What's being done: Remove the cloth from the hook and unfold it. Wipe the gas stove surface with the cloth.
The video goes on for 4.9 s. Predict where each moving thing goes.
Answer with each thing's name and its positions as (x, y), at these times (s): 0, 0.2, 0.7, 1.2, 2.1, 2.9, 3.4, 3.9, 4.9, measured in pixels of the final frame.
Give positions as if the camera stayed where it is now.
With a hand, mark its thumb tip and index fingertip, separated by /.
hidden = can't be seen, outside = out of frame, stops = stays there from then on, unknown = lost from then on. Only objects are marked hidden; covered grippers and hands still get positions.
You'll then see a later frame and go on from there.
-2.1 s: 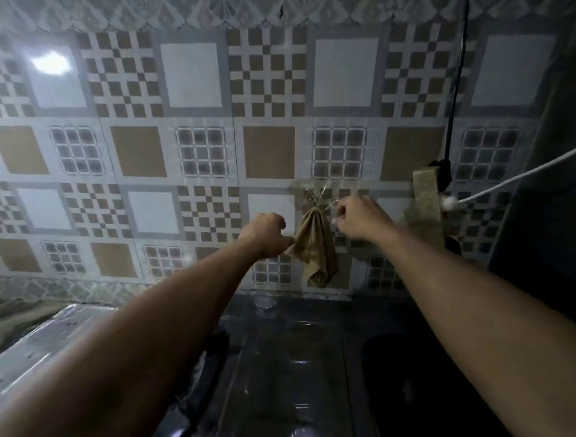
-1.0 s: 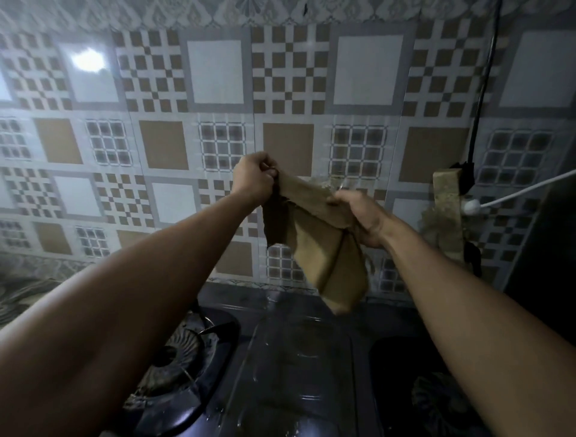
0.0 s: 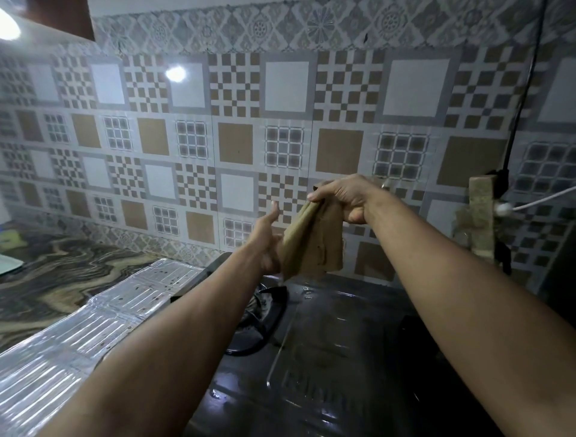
brown cloth: (312, 238) (320, 235) (303, 245) (280, 240) (282, 231) (278, 251) (306, 235) (307, 287) (264, 269)
left hand: (284, 206)/(310, 241) (298, 226)/(301, 222) (265, 202)/(253, 197) (241, 195)/(234, 193) (245, 205)/(243, 204) (281, 216)/(276, 216) (293, 242)/(303, 241) (209, 268)/(204, 270) (212, 271)/(189, 264)
right hand: (308, 201)/(311, 195) (320, 200)/(319, 201) (342, 208)/(336, 217) (335, 211)/(326, 206) (327, 193)/(323, 203) (312, 208)/(285, 213) (312, 204)/(284, 223) (282, 247)/(285, 260) (246, 266)/(248, 252)

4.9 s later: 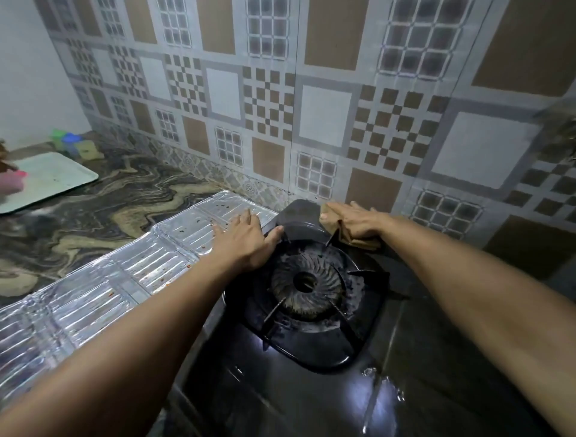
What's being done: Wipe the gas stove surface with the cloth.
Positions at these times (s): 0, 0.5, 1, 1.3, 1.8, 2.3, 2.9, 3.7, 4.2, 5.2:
brown cloth: (347, 230) (302, 224) (312, 221) (359, 239) (398, 269) (409, 333) (427, 284) (378, 404) outside (180, 330)
left hand: (281, 226)/(253, 210) (283, 224)/(243, 196) (292, 234)/(235, 203) (295, 234)/(238, 204) (342, 244)/(326, 208) (370, 267)/(359, 245) (365, 267)/(358, 250) (325, 266)/(313, 250) (250, 275)/(258, 260) (117, 329)/(146, 331)
right hand: (323, 223)/(326, 203) (265, 224)/(260, 223) (295, 214)/(292, 192) (335, 218)/(330, 204) (384, 246)/(382, 226) (398, 313)/(399, 276) (416, 275)/(427, 249) (371, 379)/(378, 330) outside/(283, 382) (140, 332)/(186, 284)

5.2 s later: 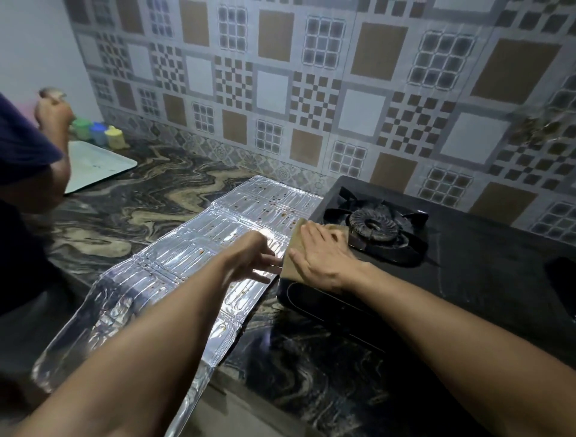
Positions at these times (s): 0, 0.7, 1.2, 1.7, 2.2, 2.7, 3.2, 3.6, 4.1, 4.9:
brown cloth: (311, 250) (309, 236) (302, 218) (313, 201) (324, 188) (366, 188) (375, 191) (427, 209) (436, 213) (499, 232)
left hand: (265, 253)/(278, 257) (293, 244)/(292, 253) (308, 234)/(292, 243) (314, 219)/(302, 230) (312, 187)/(313, 201) (352, 191)/(346, 180) (355, 192)/(342, 183) (355, 194)/(339, 185) (424, 201)/(410, 193) (478, 215)/(466, 208)
right hand: (291, 249)/(304, 224) (312, 237)/(301, 226) (309, 217)/(310, 212) (324, 204)/(327, 195) (335, 192)/(336, 187) (372, 201)/(377, 189) (385, 199)/(368, 184) (438, 218)/(418, 198) (445, 221)/(434, 200) (504, 239)/(488, 214)

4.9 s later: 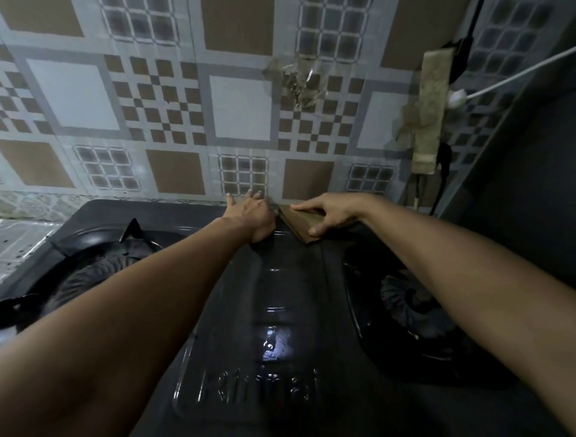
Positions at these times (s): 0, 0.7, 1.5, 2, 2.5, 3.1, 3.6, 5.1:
brown cloth: (304, 223) (397, 224) (479, 276) (527, 339) (529, 336) (533, 385) (419, 406) (544, 403)
left hand: (274, 211)/(267, 201) (352, 221)/(335, 213) (407, 245)/(404, 227) (410, 247)/(408, 222) (437, 323)/(429, 288) (387, 321)/(416, 282) (384, 312)/(408, 275) (389, 313)/(401, 266)
right hand: (307, 232)/(292, 202) (397, 235)/(387, 209) (475, 279)/(478, 283) (519, 343)/(532, 339) (542, 388)/(556, 379) (521, 436)/(524, 392) outside outside/(530, 392)

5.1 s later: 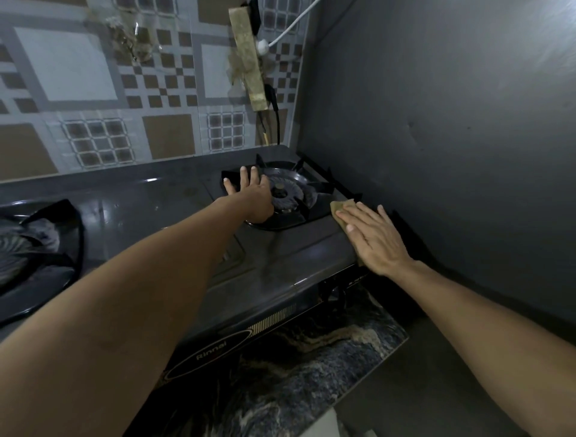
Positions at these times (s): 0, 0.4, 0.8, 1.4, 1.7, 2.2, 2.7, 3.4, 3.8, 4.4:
brown cloth: (349, 219) (299, 239) (280, 244) (222, 252) (215, 228) (198, 177) (119, 199) (177, 211) (164, 213) (164, 207)
left hand: (261, 204)/(260, 173) (263, 196)/(256, 167) (178, 181)/(157, 167) (107, 201)/(80, 188) (94, 201)/(70, 191) (84, 206)/(62, 190) (71, 201)/(52, 187) stops
right hand: (350, 224)/(339, 212) (290, 258)/(281, 242) (249, 265)/(245, 237) (219, 241)/(213, 227) (194, 242)/(193, 212) (167, 185)/(178, 170) (80, 221)/(74, 199) (213, 154)/(210, 145) (183, 202)/(170, 206) (145, 192)/(144, 175)

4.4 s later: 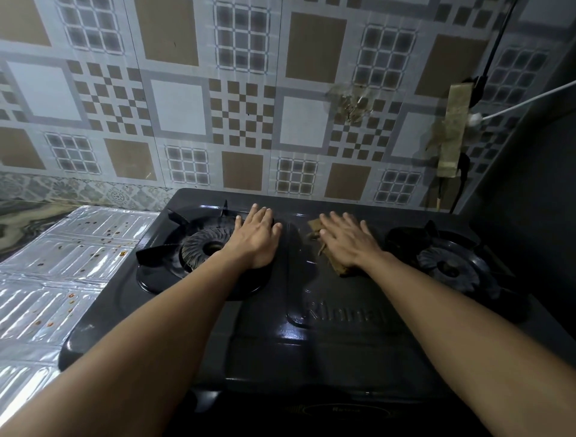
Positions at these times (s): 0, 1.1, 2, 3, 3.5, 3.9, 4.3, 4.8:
brown cloth: (331, 245) (326, 276) (323, 322) (359, 356) (274, 334) (273, 325) (328, 342) (479, 358)
left hand: (277, 223)/(268, 208) (276, 222)/(269, 219) (276, 223)/(265, 220) (275, 246)/(274, 227) (222, 271)/(227, 250) (241, 271)/(246, 248) (281, 277)/(281, 261) (378, 340)/(367, 307)
right hand: (324, 228)/(324, 213) (311, 264)/(315, 235) (286, 316)/(295, 276) (319, 349)/(317, 309) (274, 341)/(266, 304) (257, 356)/(268, 313) (303, 371)/(299, 314) (471, 394)/(450, 325)

